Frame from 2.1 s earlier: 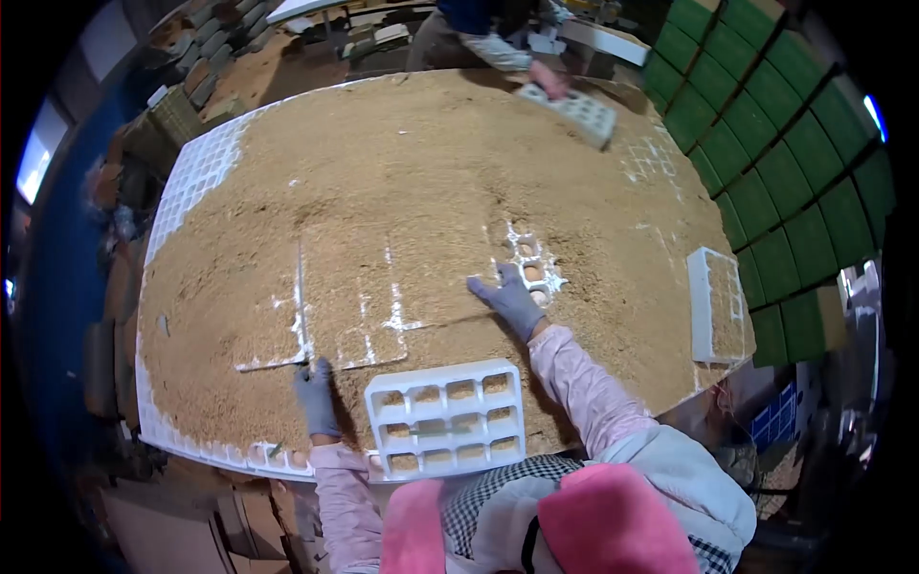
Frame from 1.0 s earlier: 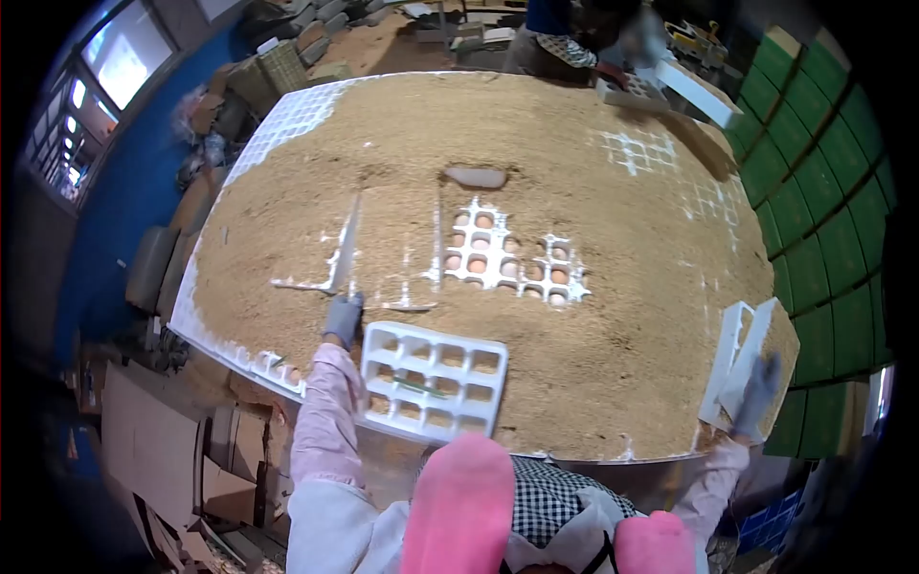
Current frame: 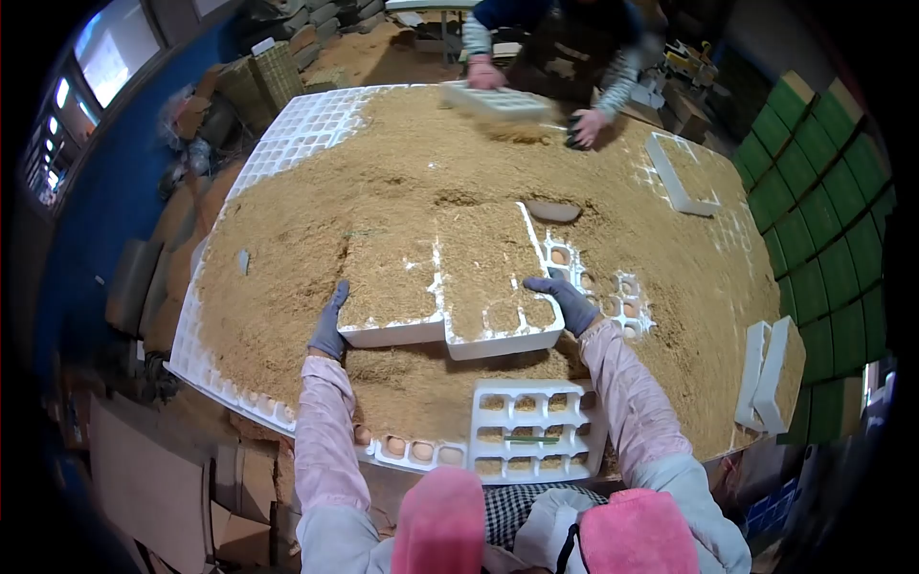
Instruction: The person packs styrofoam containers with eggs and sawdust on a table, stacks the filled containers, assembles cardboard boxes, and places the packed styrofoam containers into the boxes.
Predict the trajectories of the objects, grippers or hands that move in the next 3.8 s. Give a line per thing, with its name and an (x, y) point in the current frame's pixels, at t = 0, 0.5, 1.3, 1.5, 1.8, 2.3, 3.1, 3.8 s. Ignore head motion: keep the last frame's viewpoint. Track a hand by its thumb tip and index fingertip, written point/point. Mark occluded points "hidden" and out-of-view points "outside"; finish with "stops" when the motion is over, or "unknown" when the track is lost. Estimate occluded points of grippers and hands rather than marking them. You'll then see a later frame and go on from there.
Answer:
empty white styrofoam egg tray: (536, 430) (536, 430) (536, 430) (536, 430) (516, 424) (709, 360) (733, 308) (709, 352)
sawdust-filled styrofoam container: (492, 278) (641, 314) (793, 378) stops
sawdust-filled styrofoam container: (392, 276) (489, 299) (806, 373) (813, 377) stops
left hand: (345, 284)/(357, 287) (430, 314)/(443, 306) (823, 377)/(814, 364) (811, 385)/(806, 355) (495, 395)/(466, 367) (562, 432)/(564, 415) (504, 426)/(500, 402) (641, 450)/(641, 414)
right hand: (529, 284)/(528, 274) (716, 353)/(702, 324) (828, 418)/(826, 407) (828, 434)/(833, 424) (693, 480)/(700, 455) (691, 412)/(716, 383) (706, 299)/(731, 289) (691, 400)/(708, 360)

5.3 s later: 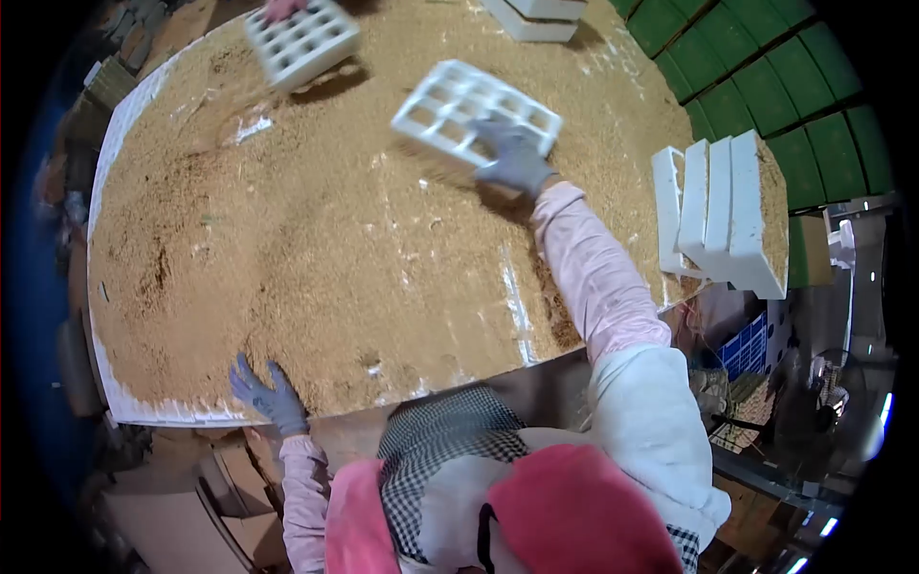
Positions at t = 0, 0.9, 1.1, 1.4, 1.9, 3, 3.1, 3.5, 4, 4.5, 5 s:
empty white styrofoam egg tray: (475, 122) (316, 368) (518, 320) (514, 295) (188, 269) (209, 333) (158, 340) (327, 268) (153, 206) (138, 264) (80, 320)
left hand: (278, 361)/(248, 351) (246, 385)/(224, 365) (239, 394)/(215, 374) (244, 396)/(217, 377) (280, 418)/(281, 396) (170, 392)/(151, 374) (160, 386)/(145, 369) (165, 401)/(163, 393) (162, 400)/(158, 387) (115, 354)/(112, 344) (144, 414)/(138, 402)
right hand: (489, 173)/(485, 127) (326, 430)/(319, 383) (476, 361)/(507, 330) (454, 312)/(513, 270) (205, 313)/(201, 268) (200, 375)/(207, 339) (161, 387)/(159, 345) (272, 284)/(317, 247) (156, 242)/(159, 192) (140, 282)/(146, 238) (93, 344)/(91, 312)

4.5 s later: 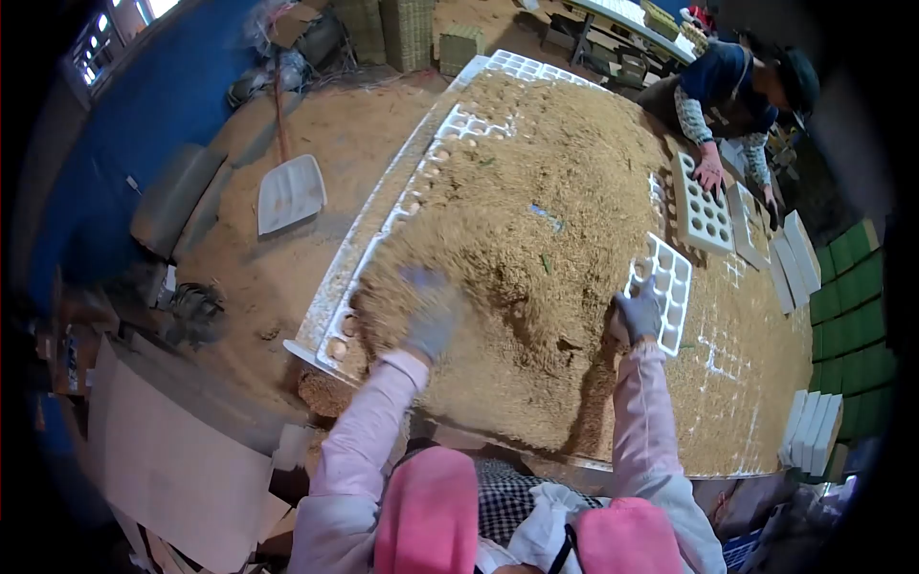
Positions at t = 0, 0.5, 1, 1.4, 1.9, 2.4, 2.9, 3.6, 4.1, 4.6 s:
empty white styrofoam egg tray: (658, 294) (515, 245) (539, 331) (580, 379) (405, 341) (679, 363) (538, 182) (689, 252) (553, 139) (592, 238)
left hand: (452, 306)/(450, 291) (319, 361)/(323, 343) (325, 353)/(319, 337) (353, 376)/(336, 344) (326, 306)/(319, 285) (370, 326)/(348, 295) (372, 331)/(353, 297) (361, 338)/(346, 310) (364, 336)/(350, 308) (358, 329)/(351, 306)
right hand: (617, 296)/(654, 275) (474, 279)/(508, 245) (475, 358)/(508, 334) (528, 417)/(563, 395) (375, 399)/(392, 347) (633, 348)/(673, 345) (492, 186)/(502, 185) (659, 241)/(691, 239) (526, 165)/(541, 135) (554, 267)/(580, 246)

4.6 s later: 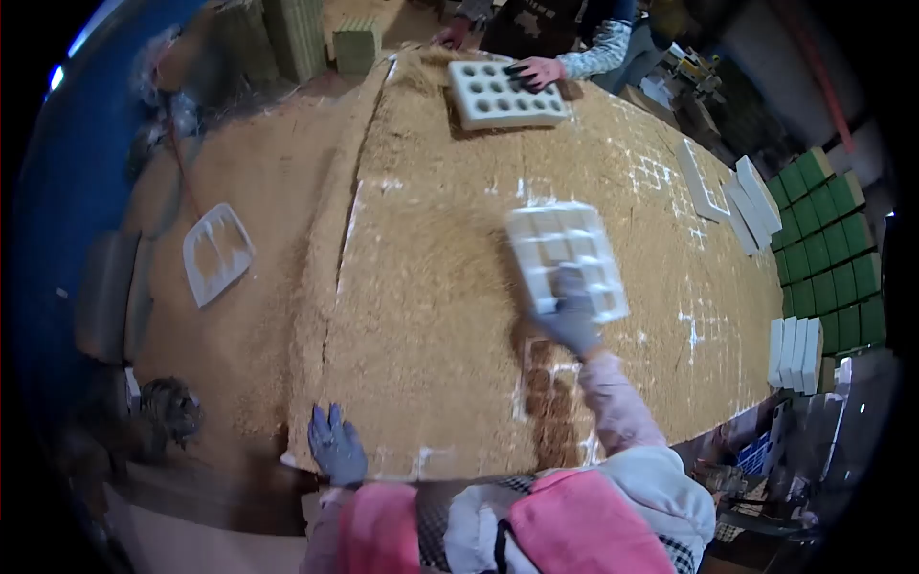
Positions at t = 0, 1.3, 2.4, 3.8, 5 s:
empty white styrofoam egg tray: (566, 264) (597, 357) (735, 381) stops
left hand: (349, 428)/(332, 407) (387, 397)/(384, 377) (581, 354)/(575, 338) (557, 230)/(542, 213) (484, 514)/(487, 502)
right hand: (533, 309)/(555, 277) (628, 383)/(606, 338) (671, 336)/(672, 322) (686, 229)/(686, 226) (569, 516)/(549, 501)

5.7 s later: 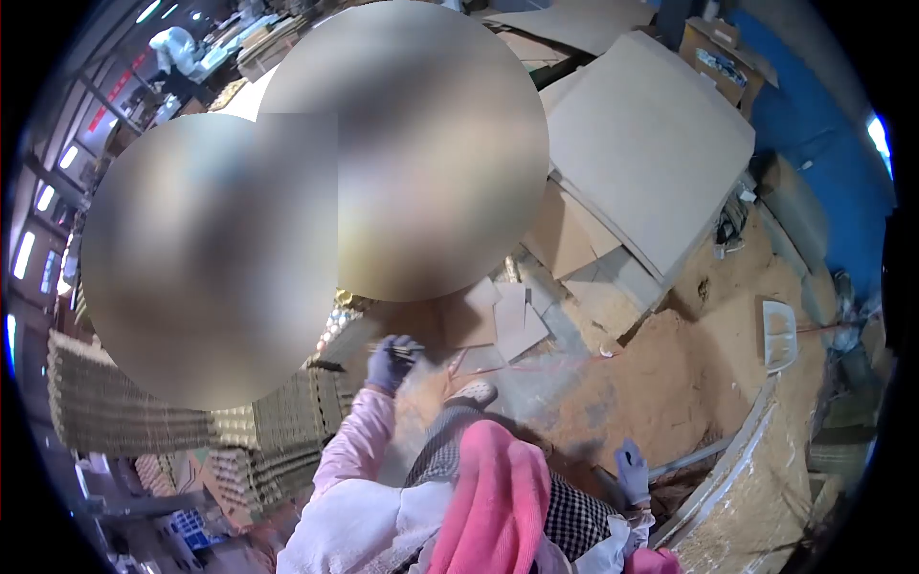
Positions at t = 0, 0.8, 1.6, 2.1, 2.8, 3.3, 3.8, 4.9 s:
left hand: (393, 333)/(398, 333) (544, 454)/(539, 456) outside (574, 513)/(570, 507) outside outside outside outside
right hand: (612, 460)/(617, 452) outside outside outside outside outside outside outside

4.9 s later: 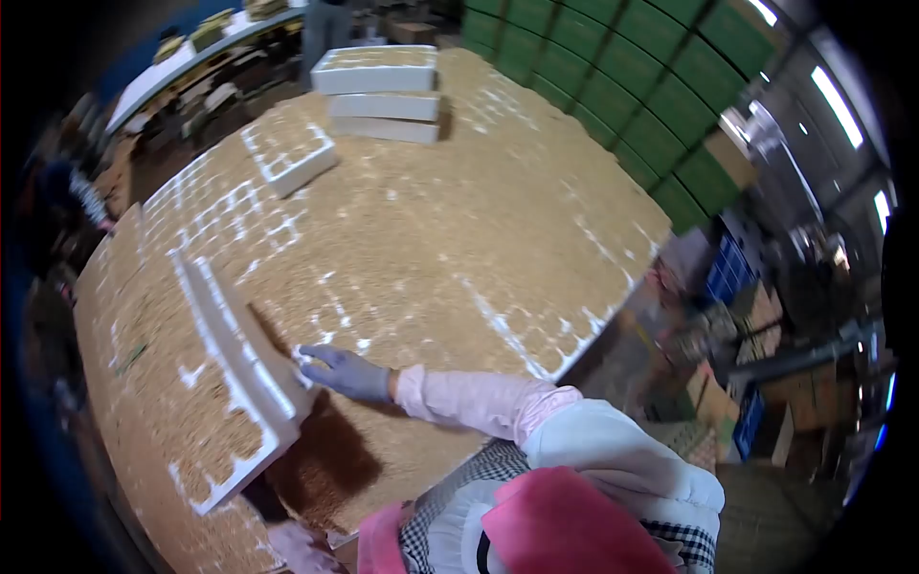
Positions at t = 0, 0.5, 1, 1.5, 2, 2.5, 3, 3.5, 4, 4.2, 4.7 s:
sawdust-filled styrofoam container: (524, 309) (524, 309) (533, 308) (528, 308) (551, 325) (394, 489) (366, 486) stops
sawdust-filled styrofoam container: (582, 273) (582, 273) (585, 266) (582, 258) (599, 263) (423, 307) (316, 311) stops
sawdust-filled styrofoam container: (615, 237) (615, 237) (615, 237) (615, 237) (615, 237) (615, 237) (615, 237) (615, 237) (618, 226) (612, 225) (510, 375)
sawdust-filled styrofoam container: (639, 215) (639, 215) (639, 215) (639, 215) (639, 215) (639, 215) (639, 215) (639, 215) (642, 199) (637, 197) (583, 215)
left hand: (237, 468)/(245, 458) (543, 382)/(550, 389) (553, 355)/(566, 350) (562, 342)/(564, 344) (583, 370)/(575, 361) (448, 531)/(439, 508) (426, 538)/(433, 532) (607, 256)/(593, 265) (627, 237)/(605, 246) (619, 242)/(589, 258) (531, 414)/(507, 409)
right hand: (310, 366)/(306, 351) (624, 295)/(614, 296) (625, 276)/(623, 288) (620, 284)/(604, 299) (635, 290)/(617, 292) (478, 331)/(461, 328) (482, 321)/(471, 317) (657, 225)/(652, 225) (667, 213)/(656, 215) (666, 220)/(653, 221) (629, 229)/(608, 230)

